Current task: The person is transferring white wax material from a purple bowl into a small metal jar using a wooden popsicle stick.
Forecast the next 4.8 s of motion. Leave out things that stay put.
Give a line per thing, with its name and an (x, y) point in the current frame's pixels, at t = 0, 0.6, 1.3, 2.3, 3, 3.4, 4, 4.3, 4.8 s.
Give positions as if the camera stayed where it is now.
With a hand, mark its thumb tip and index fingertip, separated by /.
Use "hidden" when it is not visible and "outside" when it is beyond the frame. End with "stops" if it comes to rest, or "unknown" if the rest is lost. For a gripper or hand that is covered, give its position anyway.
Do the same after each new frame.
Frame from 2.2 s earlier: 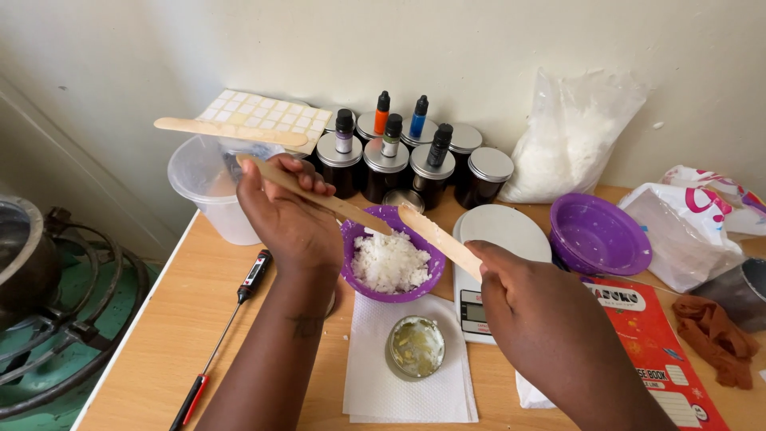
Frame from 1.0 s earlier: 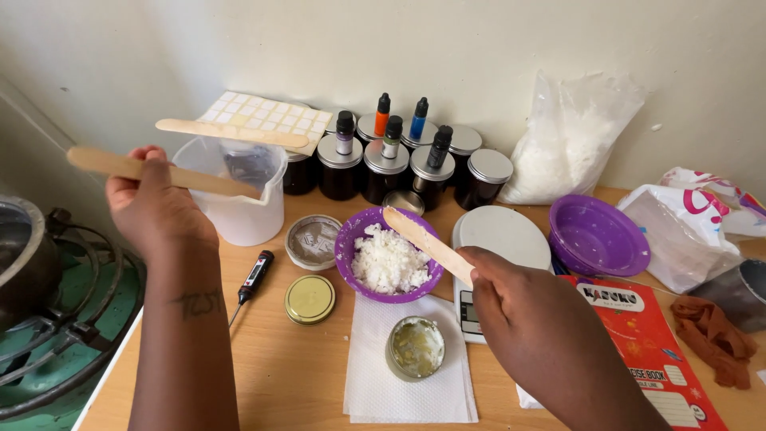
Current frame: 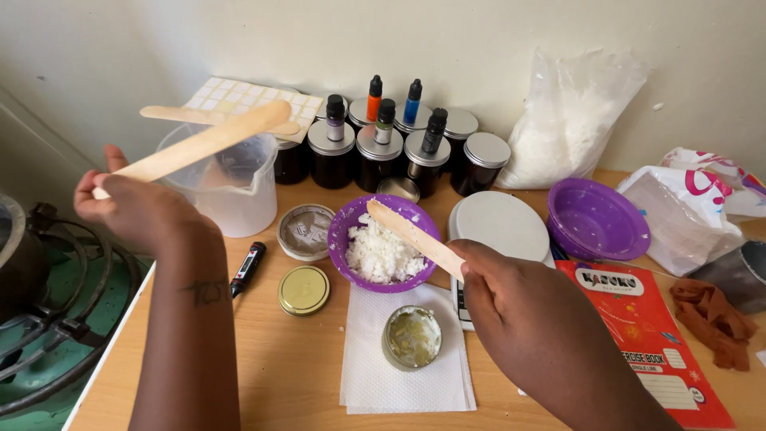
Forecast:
wooden popsicle stick: (194, 148) (235, 165) stops
wooden popsicle stick with waxy tip: (425, 243) (425, 242) (486, 189) (514, 210) (484, 248) (465, 268) (452, 299) (445, 310) (451, 294)
left hand: (103, 189)/(102, 178) (155, 161)/(149, 171) (377, 257)/(337, 247) (448, 371)/(403, 299) (430, 382)/(415, 299) (439, 384)/(409, 304) (439, 376)/(403, 297) (436, 374)/(402, 302) (431, 376)/(402, 305)
right hand: (472, 277)/(453, 275) (471, 276)/(451, 271) (516, 192)/(532, 179) (552, 174)/(545, 172) (522, 201)/(487, 211) (482, 238)/(457, 261) (461, 292)/(439, 303) (452, 305)/(435, 309) (448, 285)/(434, 305)

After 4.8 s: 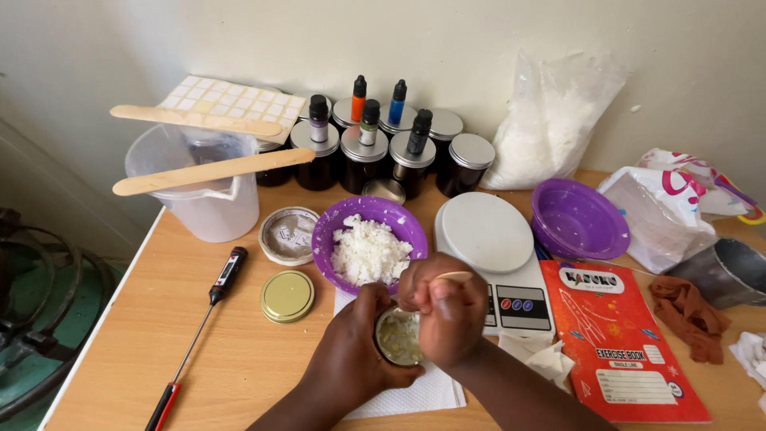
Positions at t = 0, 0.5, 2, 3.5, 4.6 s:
wooden popsicle stick with waxy tip: (438, 292) (426, 333) (433, 269) (448, 286) (456, 291)
left hand: (419, 375)/(389, 304) (429, 367)/(384, 298) (434, 371)/(374, 285) (433, 367)/(378, 268) (433, 371)/(389, 269)
right hand: (435, 284)/(421, 304) (415, 343)/(405, 343) (454, 232)/(436, 263) (460, 275)/(437, 295) (465, 285)/(439, 304)

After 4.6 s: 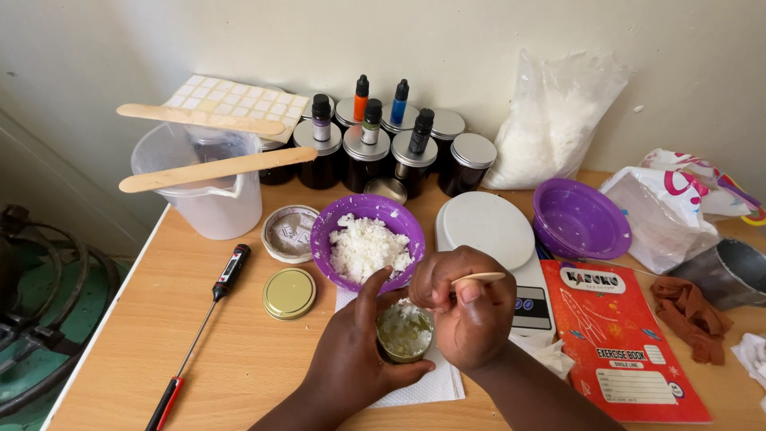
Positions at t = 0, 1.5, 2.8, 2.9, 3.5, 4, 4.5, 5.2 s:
wooden popsicle stick with waxy tip: (452, 290) (443, 317) (459, 275) (454, 278) (425, 347) (438, 286) (441, 305) (440, 315)
small metal jar: (403, 332) (393, 326) (403, 325) (406, 326) (385, 327) (397, 322) (394, 323) (391, 320)
left hand: (432, 371)/(388, 269) (423, 358)/(375, 290) (412, 356)/(389, 279) (418, 359)/(385, 278) (424, 370)/(384, 287) (409, 357)/(384, 285) (409, 354)/(380, 284) (413, 346)/(375, 286)
right hand: (462, 284)/(437, 303) (449, 324)/(431, 328) (492, 252)/(458, 281) (482, 259)/(452, 285) (412, 366)/(405, 347) (450, 277)/(429, 296) (455, 302)/(427, 318) (439, 321)/(423, 322)

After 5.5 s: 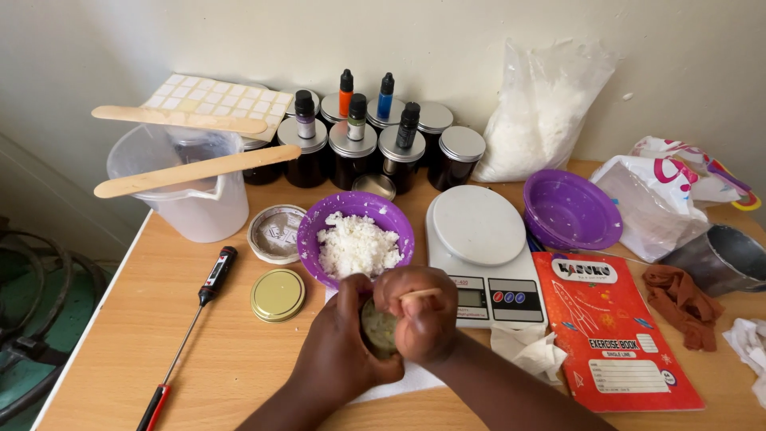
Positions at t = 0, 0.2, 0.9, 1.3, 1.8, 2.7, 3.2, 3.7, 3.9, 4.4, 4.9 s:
wooden popsicle stick with waxy tip: (409, 299) (419, 277) (379, 349) (403, 338) (401, 313) (401, 310) (421, 288) (411, 288) (423, 275) (411, 271) (423, 273)
left hand: (402, 353)/(366, 290) (398, 358)/(371, 290) (407, 359)/(378, 289) (406, 357)/(373, 289) (397, 352)/(376, 289) (393, 353)/(377, 289) (401, 356)/(379, 289) (397, 360)/(376, 287) (399, 361)/(380, 284) (399, 358)/(385, 285) (400, 356)/(371, 283)
right hand: (414, 302)/(405, 316) (435, 266)/(416, 294) (385, 379)/(366, 352) (390, 352)/(386, 350) (390, 314)/(387, 327) (388, 311)/(384, 325) (410, 287)/(405, 308) (395, 273)/(401, 305) (415, 248)/(424, 282) (413, 227)/(421, 257) (422, 225)/(430, 260)

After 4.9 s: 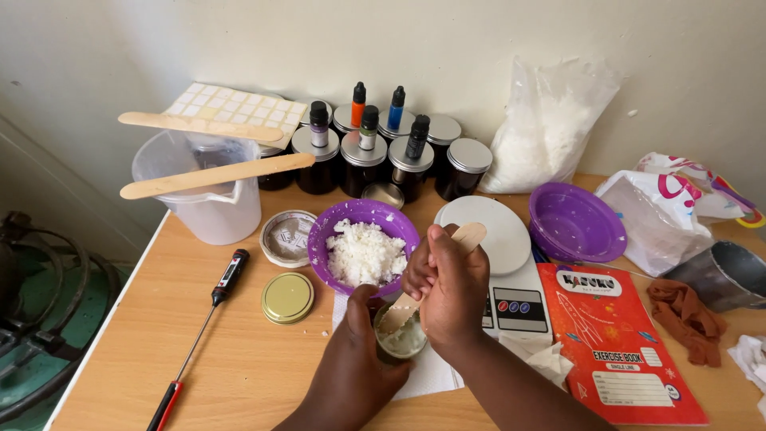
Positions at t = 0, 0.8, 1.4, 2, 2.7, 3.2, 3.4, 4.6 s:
wooden popsicle stick with waxy tip: (432, 279) (435, 276) (417, 272) (442, 268) (436, 269) (436, 268) (438, 265) (457, 265)
left hand: (406, 360)/(379, 288) (406, 358)/(381, 299) (410, 364)/(387, 312) (410, 367)/(376, 297) (406, 352)/(371, 295) (407, 354)/(375, 296) (406, 356)/(376, 296) (423, 361)/(385, 308)
right hand: (432, 233)/(439, 267) (444, 236)/(441, 273) (417, 225)/(429, 250) (446, 220)/(449, 257) (445, 224)/(447, 254) (432, 225)/(436, 268) (438, 221)/(441, 266) (473, 204)/(467, 236)

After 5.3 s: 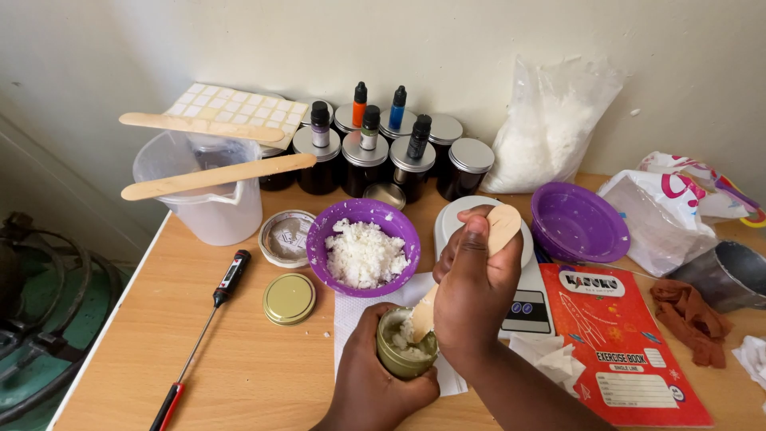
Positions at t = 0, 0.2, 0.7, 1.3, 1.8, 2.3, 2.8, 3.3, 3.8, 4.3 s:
wooden popsicle stick with waxy tip: (461, 274) (455, 276) (447, 276) (441, 275) (433, 275) (460, 277) (453, 273) (444, 281) (427, 284) (475, 256)
small metal jar: (407, 344) (407, 343) (412, 349) (412, 356) (408, 360) (398, 334) (404, 345) (411, 371) (409, 385) (406, 335)
left hand: (434, 371)/(410, 321) (433, 373)/(412, 324) (431, 385)/(421, 334) (429, 396)/(424, 346) (422, 402)/(420, 360) (429, 368)/(410, 308) (431, 385)/(422, 326) (428, 413)/(432, 363) (427, 430)/(441, 400) (413, 381)/(407, 297)
right hand: (476, 222)/(462, 226) (468, 225)/(454, 228) (449, 228)/(436, 231) (444, 230)/(431, 235) (441, 233)/(426, 239) (466, 241)/(451, 242) (463, 233)/(450, 233) (449, 239)/(434, 241) (433, 242)/(413, 250) (490, 212)/(475, 214)

